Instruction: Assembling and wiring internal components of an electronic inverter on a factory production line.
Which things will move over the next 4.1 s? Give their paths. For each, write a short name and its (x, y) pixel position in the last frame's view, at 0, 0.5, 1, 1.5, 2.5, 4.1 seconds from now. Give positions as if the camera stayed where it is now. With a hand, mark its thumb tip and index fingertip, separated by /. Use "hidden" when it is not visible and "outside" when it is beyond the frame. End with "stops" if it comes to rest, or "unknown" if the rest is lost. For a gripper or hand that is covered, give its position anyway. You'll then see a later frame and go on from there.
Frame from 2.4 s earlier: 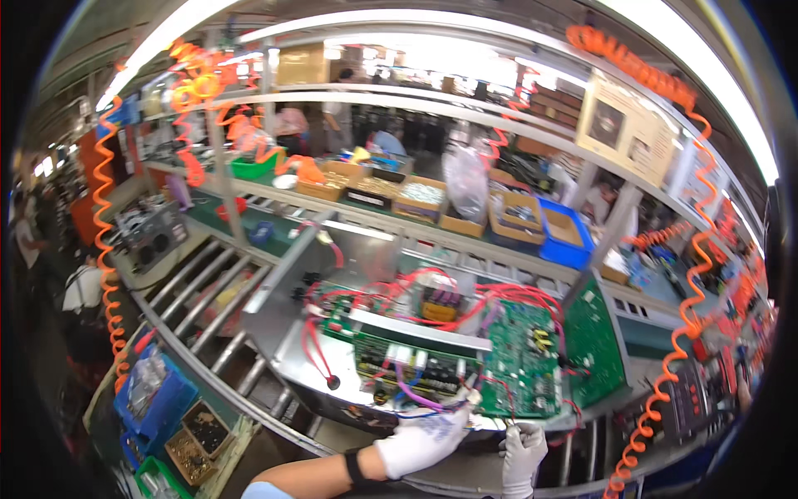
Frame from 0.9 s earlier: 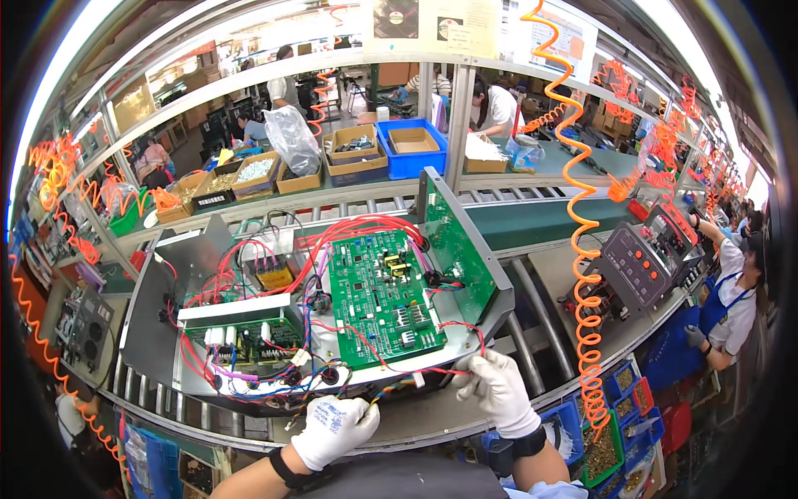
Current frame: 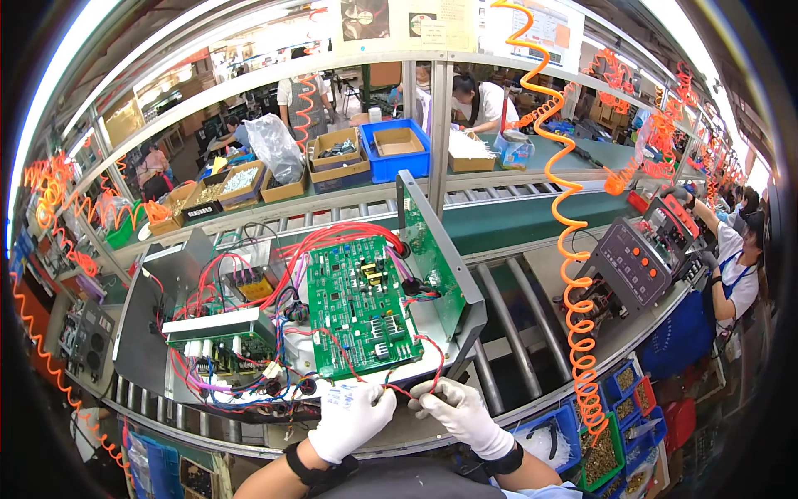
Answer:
thin red and black twisted wire: (401, 390) (421, 388) (423, 363) (400, 369) (371, 395) (399, 389)
yellow and black wire with white connector: (384, 384) (395, 378) (353, 389) (304, 399) stops
left hand: (390, 397)/(373, 413) (395, 390)/(384, 400) (399, 373)/(392, 371) (414, 296)/(405, 290) (414, 290)/(404, 284) (399, 210)/(399, 206)
right hand: (423, 397)/(412, 393) (417, 403)/(410, 394) (402, 382)/(416, 343) (400, 372)/(425, 332) (389, 421)/(387, 391) (446, 309)/(460, 260)

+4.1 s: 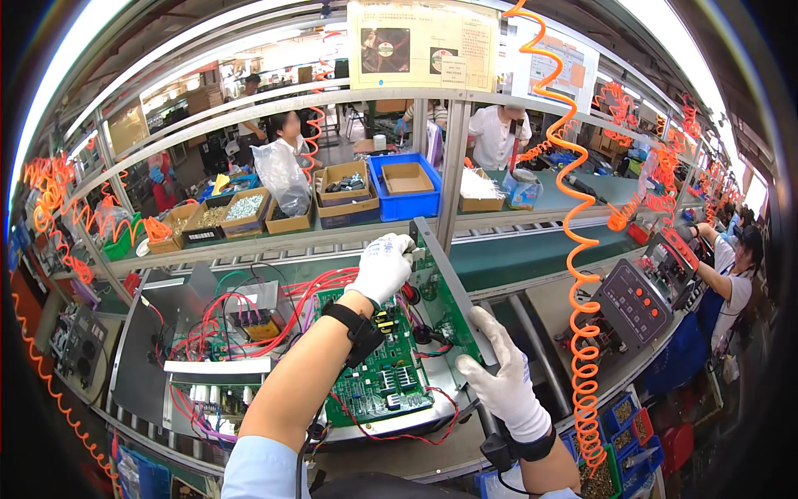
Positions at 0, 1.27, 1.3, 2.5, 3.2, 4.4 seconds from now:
thin red and black twisted wire: (411, 438) (411, 438) (411, 438) (374, 454) (438, 431) (352, 426)
yellow and black wire with white connector: (317, 443) (317, 443) (317, 443) (362, 409) (304, 403) (302, 377)
left hand: (411, 255)/(411, 251) (412, 245)/(401, 240) (415, 239)/(402, 233) (347, 450)/(362, 424) (331, 434)/(341, 407) (307, 382)/(290, 385)
right hand: (460, 363)/(475, 315) (447, 316)/(438, 273) (450, 313)/(440, 273) (355, 444)/(364, 417) (350, 433)/(341, 419) (369, 449)/(360, 435)

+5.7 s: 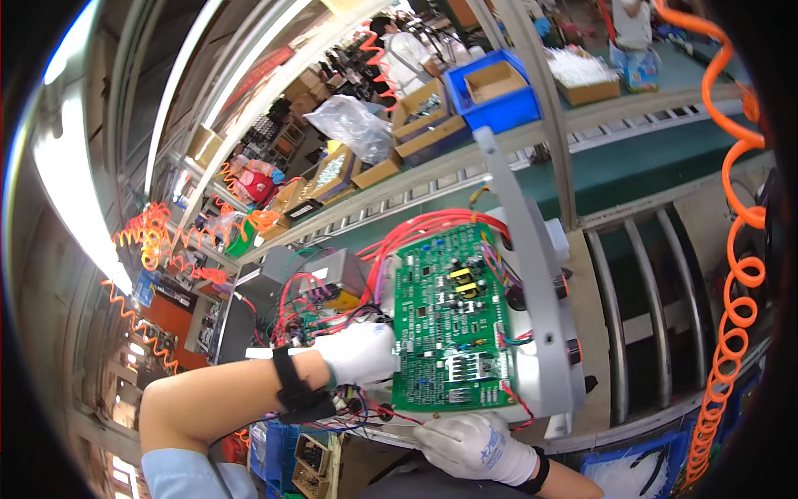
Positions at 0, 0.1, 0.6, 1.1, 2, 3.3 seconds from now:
thin red and black twisted wire: (411, 420) (409, 417) (408, 429) (380, 439) (312, 456) hidden
yellow and black wire with white connector: (394, 358) (395, 350) (383, 335) hidden hidden hidden
bundle of long red and green wires: (287, 299) (287, 299) (287, 299) (303, 302) (188, 282) (391, 480)
left hand: (385, 365)/(372, 366) (390, 362)/(380, 356) (181, 358)/(181, 344) (213, 357)/(215, 344) (240, 330)/(243, 319) unknown
right hand: (424, 450)/(417, 435) (428, 441)/(422, 426) (454, 423)/(453, 407) (337, 281)/(322, 264) outside unknown

